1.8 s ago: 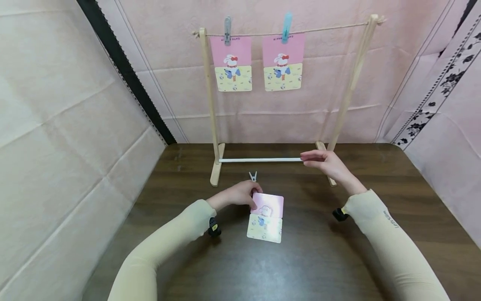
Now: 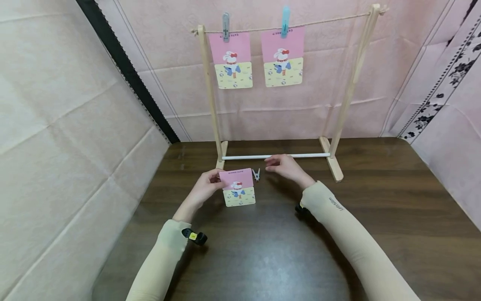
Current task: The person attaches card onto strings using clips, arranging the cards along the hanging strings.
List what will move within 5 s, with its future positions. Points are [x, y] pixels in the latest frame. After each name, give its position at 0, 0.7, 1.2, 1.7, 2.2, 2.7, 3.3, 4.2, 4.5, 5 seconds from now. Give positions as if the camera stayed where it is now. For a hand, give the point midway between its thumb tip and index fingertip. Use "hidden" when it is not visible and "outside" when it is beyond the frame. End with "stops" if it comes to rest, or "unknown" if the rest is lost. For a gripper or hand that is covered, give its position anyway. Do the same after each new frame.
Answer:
pink and yellow cartoon card: [238, 187] [236, 188] [235, 188] [237, 189] [239, 188] [242, 186] [253, 183] [281, 170] [289, 160] [300, 142]
gray plastic clip: [256, 175] [256, 176] [256, 175] [259, 171] [275, 170] [300, 171] [330, 174] [350, 179] stops
left hand: [227, 180] [224, 183] [226, 184] [228, 184] [230, 183] [233, 181] [244, 177] [273, 162] [280, 152] [291, 133]
right hand: [264, 164] [251, 168] [249, 171] [256, 171] [272, 170] [296, 171] [325, 172] [342, 174] stops

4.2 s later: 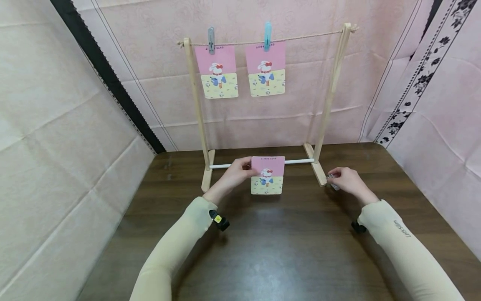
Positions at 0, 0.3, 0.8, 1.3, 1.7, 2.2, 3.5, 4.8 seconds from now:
pink and yellow cartoon card: [268, 176] [276, 166] [285, 148] [295, 130] [306, 116] [316, 100] [313, 71] [316, 67]
gray plastic clip: [333, 181] [334, 181] [334, 181] [335, 181] [336, 181] [336, 180] [339, 181] [348, 174]
left hand: [260, 168] [267, 158] [276, 139] [285, 121] [294, 107] [302, 92] [304, 63] [304, 59]
right hand: [325, 177] [326, 176] [327, 176] [328, 175] [329, 175] [331, 175] [334, 174] [341, 168]

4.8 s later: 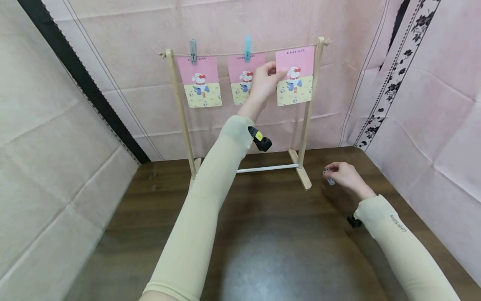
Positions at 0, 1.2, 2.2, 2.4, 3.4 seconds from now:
gray plastic clip: [329, 177] [334, 139] [335, 92] [339, 76] [349, 22]
right hand: [323, 172] [328, 134] [332, 84] [336, 68] [349, 13]

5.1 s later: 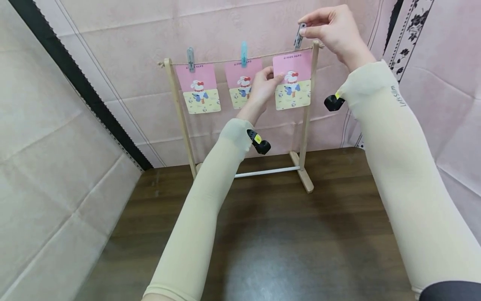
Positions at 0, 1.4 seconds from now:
gray plastic clip: [300, 36] [294, 47]
right hand: [298, 28] [294, 38]

